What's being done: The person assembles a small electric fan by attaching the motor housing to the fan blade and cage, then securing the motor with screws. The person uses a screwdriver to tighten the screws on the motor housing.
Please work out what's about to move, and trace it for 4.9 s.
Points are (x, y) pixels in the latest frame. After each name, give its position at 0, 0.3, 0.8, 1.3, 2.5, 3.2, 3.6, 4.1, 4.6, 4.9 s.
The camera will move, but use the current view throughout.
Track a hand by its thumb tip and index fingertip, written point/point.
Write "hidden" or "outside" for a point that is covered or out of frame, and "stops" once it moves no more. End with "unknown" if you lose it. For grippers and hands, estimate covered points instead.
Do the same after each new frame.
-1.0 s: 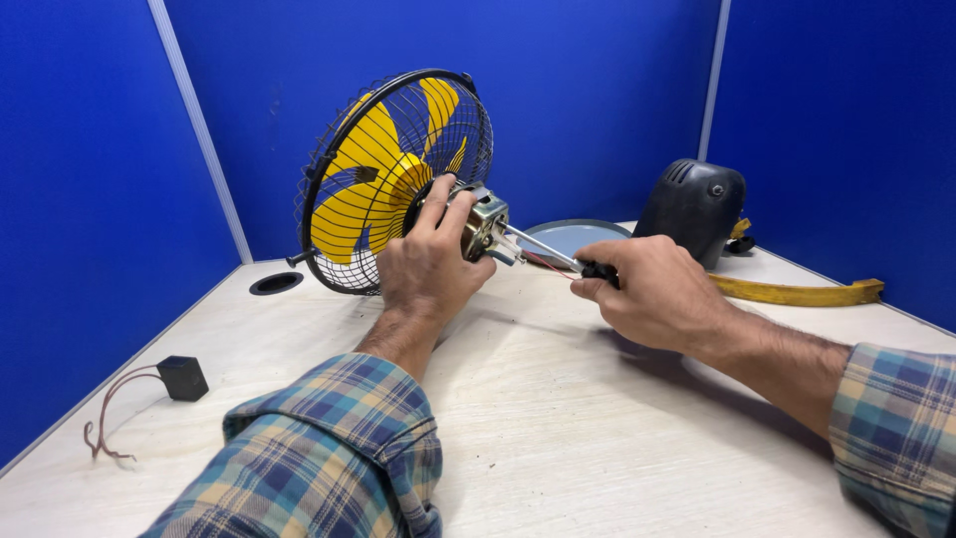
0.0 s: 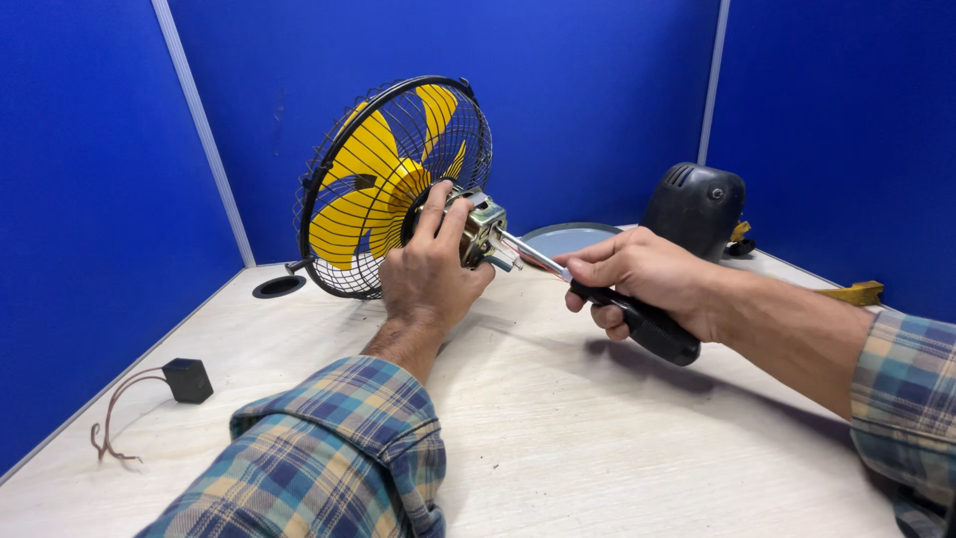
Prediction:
yellow-bladed fan with cage and motor: (408, 190) (411, 187) (421, 191) (421, 188) (431, 191) (435, 189) (403, 180) (398, 185) (456, 234) (457, 259)
black-handled screwdriver: (617, 305) (625, 301) (622, 318) (636, 347) (645, 323) (597, 320) (606, 341) (623, 360) (649, 357) (664, 348)
left hand: (487, 263)/(466, 203) (490, 261)/(470, 201) (496, 268)/(478, 208) (500, 264)/(480, 203) (502, 274)/(493, 208) (509, 264)/(499, 198) (489, 239)/(457, 173) (477, 256)/(450, 192) (480, 161)/(449, 147) (455, 164)/(439, 192)
right hand: (571, 262)/(551, 270) (583, 253)/(545, 266) (563, 271)/(547, 281) (555, 280)/(562, 294) (561, 277)/(574, 299) (548, 267)/(548, 271) (548, 281)/(535, 298) (559, 289)/(540, 316) (578, 299)/(573, 322) (594, 294)/(598, 327)

